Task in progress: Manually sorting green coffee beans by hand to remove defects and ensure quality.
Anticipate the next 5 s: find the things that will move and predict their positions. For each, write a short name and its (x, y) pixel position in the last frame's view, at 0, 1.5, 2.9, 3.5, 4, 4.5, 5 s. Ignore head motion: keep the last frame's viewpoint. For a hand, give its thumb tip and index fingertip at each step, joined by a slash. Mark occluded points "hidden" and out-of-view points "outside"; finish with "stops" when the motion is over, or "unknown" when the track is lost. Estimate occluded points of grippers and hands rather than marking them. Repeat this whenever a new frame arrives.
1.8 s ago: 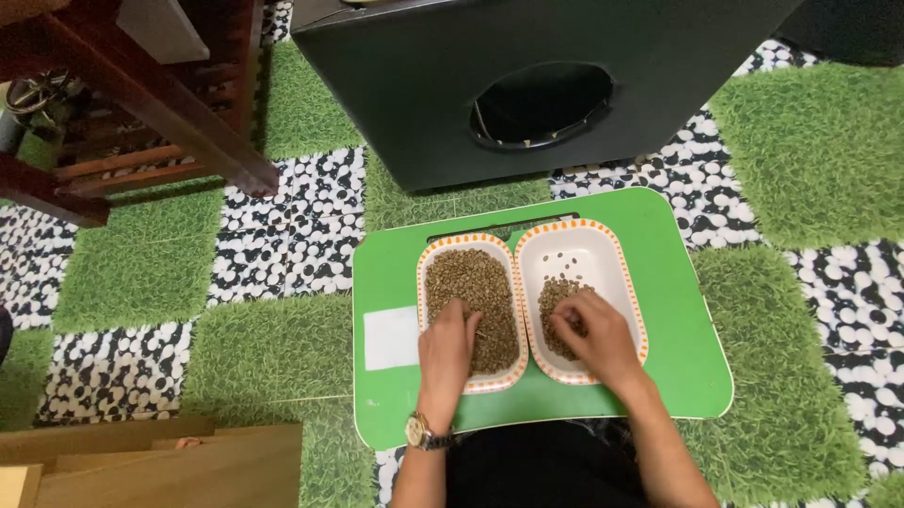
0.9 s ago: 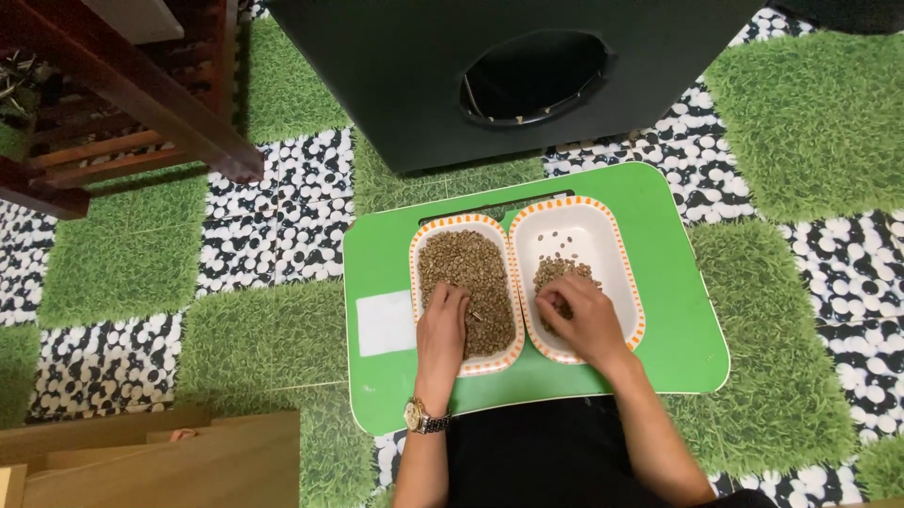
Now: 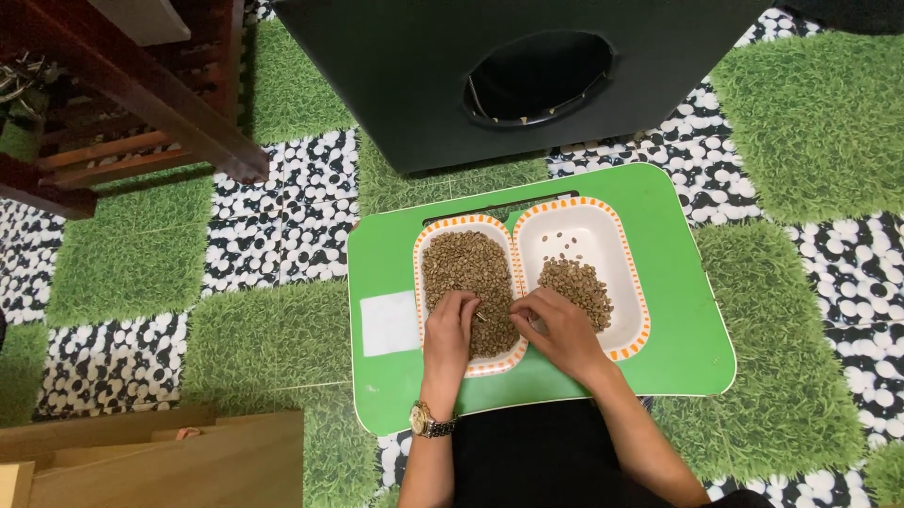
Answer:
green coffee bean: (479, 301) (510, 319) hidden hidden hidden hidden hidden
green coffee bean: hidden hidden hidden (477, 297) (520, 311) (521, 312) (546, 288)
left hand: (477, 301)/(477, 301) (522, 320)/(510, 323) (471, 300)/(472, 303) (478, 299)/(478, 302) (523, 312)/(521, 313) (522, 314)/(517, 313) (530, 321)/(513, 323)
right hand: (514, 319)/(515, 314) (515, 322)/(513, 322) (529, 304)/(533, 304) (523, 307)/(527, 308) (522, 306)/(522, 309) (524, 310)/(522, 312) (550, 290)/(547, 286)

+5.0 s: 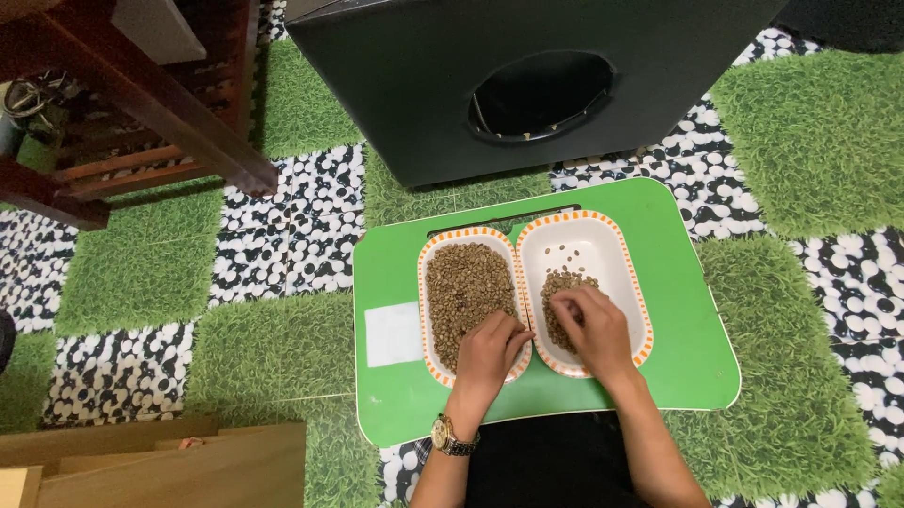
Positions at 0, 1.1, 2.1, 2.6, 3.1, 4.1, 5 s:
green coffee bean: hidden hidden hidden (515, 326) (541, 313) hidden hidden
left hand: (537, 335)/(520, 336) (493, 331)/(478, 334) (482, 319)/(481, 323) (514, 335)/(507, 334) (514, 349)/(493, 338) (483, 327)/(482, 323) (519, 344)/(511, 337)
right hand: (556, 305)/(553, 300) (547, 315)/(548, 313) (537, 317)/(540, 317) (520, 334)/(522, 327) (542, 322)/(542, 315) (541, 317)/(541, 307) (523, 337)/(519, 335)

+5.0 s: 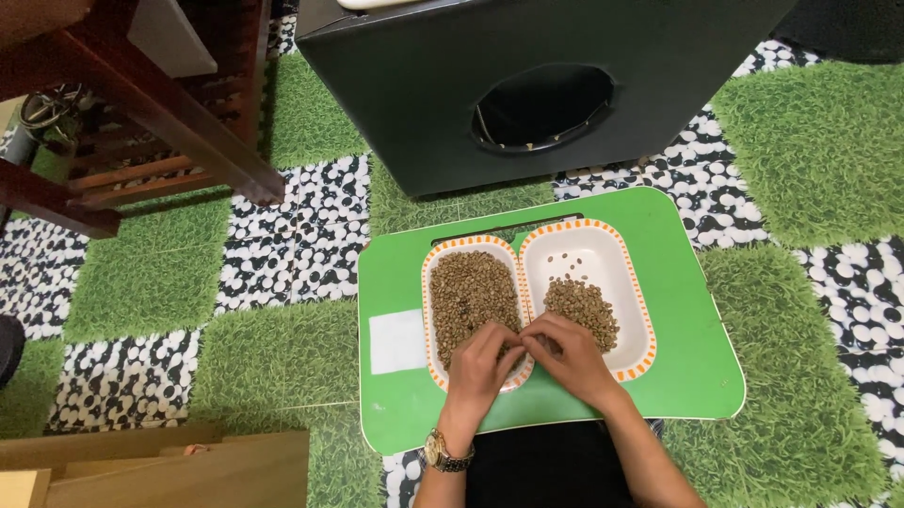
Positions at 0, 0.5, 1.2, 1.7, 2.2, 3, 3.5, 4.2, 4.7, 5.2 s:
green coffee bean: (520, 337) (528, 337) (557, 319) hidden hidden hidden hidden hidden hidden hidden
green coffee bean: hidden hidden hidden hidden (504, 350) (507, 344) (506, 353) (570, 346) hidden hidden
left hand: (522, 351)/(515, 344) (514, 347)/(498, 346) (485, 347)/(481, 345) (488, 346)/(487, 347) (507, 357)/(498, 354) (504, 351)/(504, 345) (501, 353)/(504, 345) (487, 344)/(493, 339) (489, 346)/(498, 341) (494, 347)/(501, 341)
right hand: (526, 345)/(523, 343) (530, 346)/(529, 340) (561, 326)/(561, 320) (548, 328)/(551, 325) (509, 359)/(511, 351) (512, 349)/(513, 348) (508, 359)/(509, 353) (571, 347)/(578, 346) (573, 348)/(578, 347) (568, 354)/(573, 351)

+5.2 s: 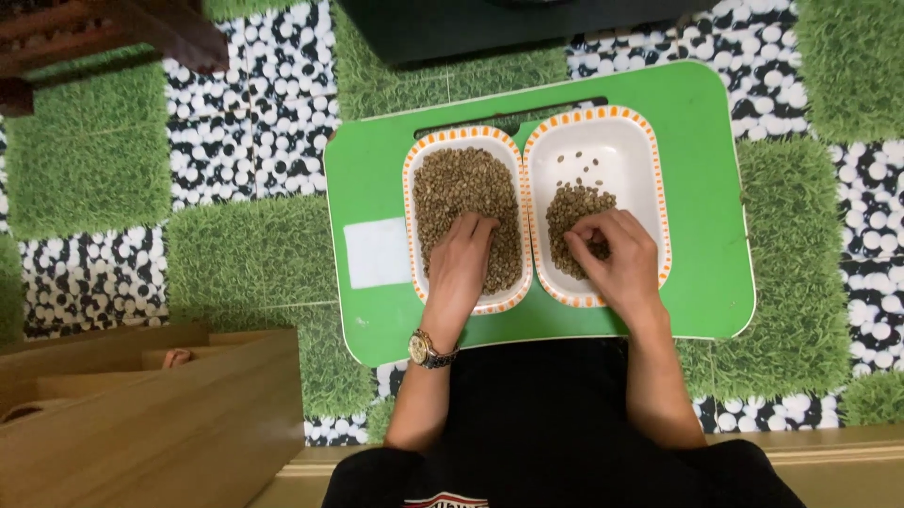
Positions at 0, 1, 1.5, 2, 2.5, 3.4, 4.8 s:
green coffee bean: hidden (517, 238) (520, 248) (519, 255) (577, 209) hidden hidden
left hand: (488, 230)/(497, 224) (513, 242)/(516, 242) (528, 250)/(524, 246) (531, 256)/(515, 240) (513, 251)/(501, 242) (505, 238)/(513, 237) (511, 256)/(504, 255)
right hand: (571, 235)/(578, 232) (521, 242)/(515, 242) (522, 252)/(521, 259) (524, 257)/(514, 259) (578, 215)/(586, 210) (525, 240)/(524, 234) (508, 249)/(511, 251)

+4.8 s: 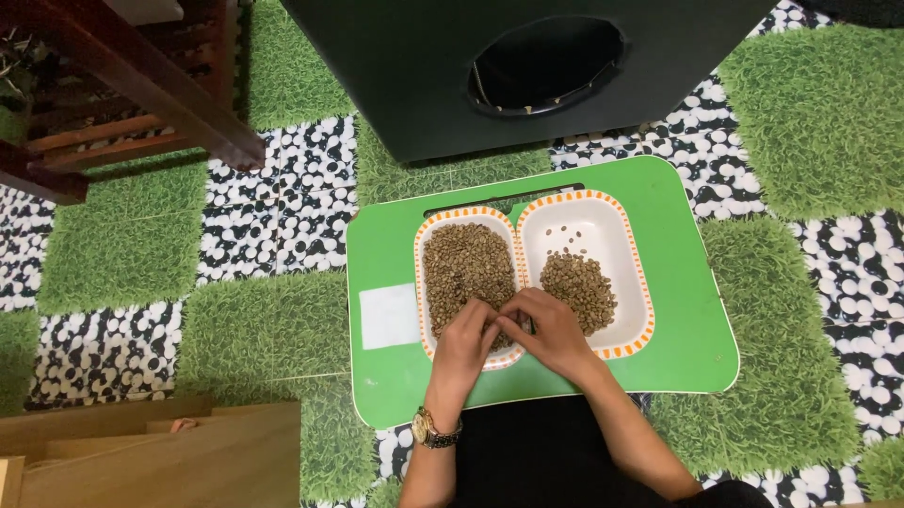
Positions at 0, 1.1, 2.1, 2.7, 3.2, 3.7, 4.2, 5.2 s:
green coffee bean: (496, 317) (564, 280) hidden hidden hidden hidden hidden hidden
left hand: (503, 324)/(497, 324) (517, 310)/(524, 304) (489, 333)/(473, 326) (480, 322)/(474, 320) (478, 313)/(482, 314) (475, 313)/(482, 312) (474, 313)/(479, 311) (478, 308)/(488, 301)
right hand: (500, 319)/(503, 321) (563, 283)/(574, 283) (519, 320)/(520, 301) (496, 315)/(499, 303) (488, 310)/(493, 306) (488, 305)/(488, 301) (487, 305)/(487, 303) (495, 300)/(497, 304)

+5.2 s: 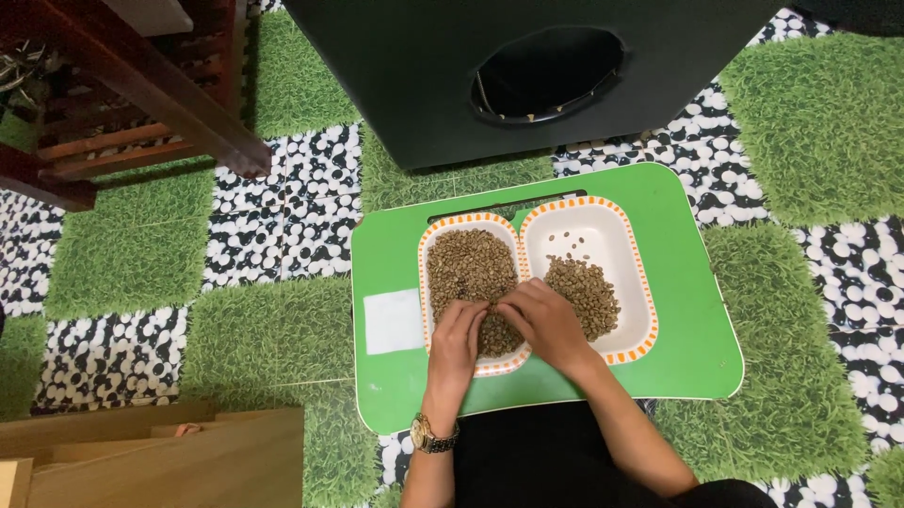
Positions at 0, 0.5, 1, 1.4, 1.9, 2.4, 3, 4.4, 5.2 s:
green coffee bean: (496, 305) (556, 288) (579, 274) hidden hidden hidden hidden hidden hidden
left hand: (483, 312)/(493, 305) (542, 308)/(546, 305) (565, 304)/(559, 302) (499, 315)/(483, 307) (486, 311)/(481, 305) (481, 316)/(488, 314) (481, 312)/(486, 317) (493, 319)/(501, 317) (564, 300)/(580, 294)
right hand: (500, 304)/(502, 308) (560, 291)/(560, 288) (583, 276)/(579, 278) (585, 281)/(582, 278) (577, 287)/(582, 276) (496, 314)/(495, 299) (488, 308)/(494, 307) (510, 309)/(509, 306) (588, 275)/(594, 281)

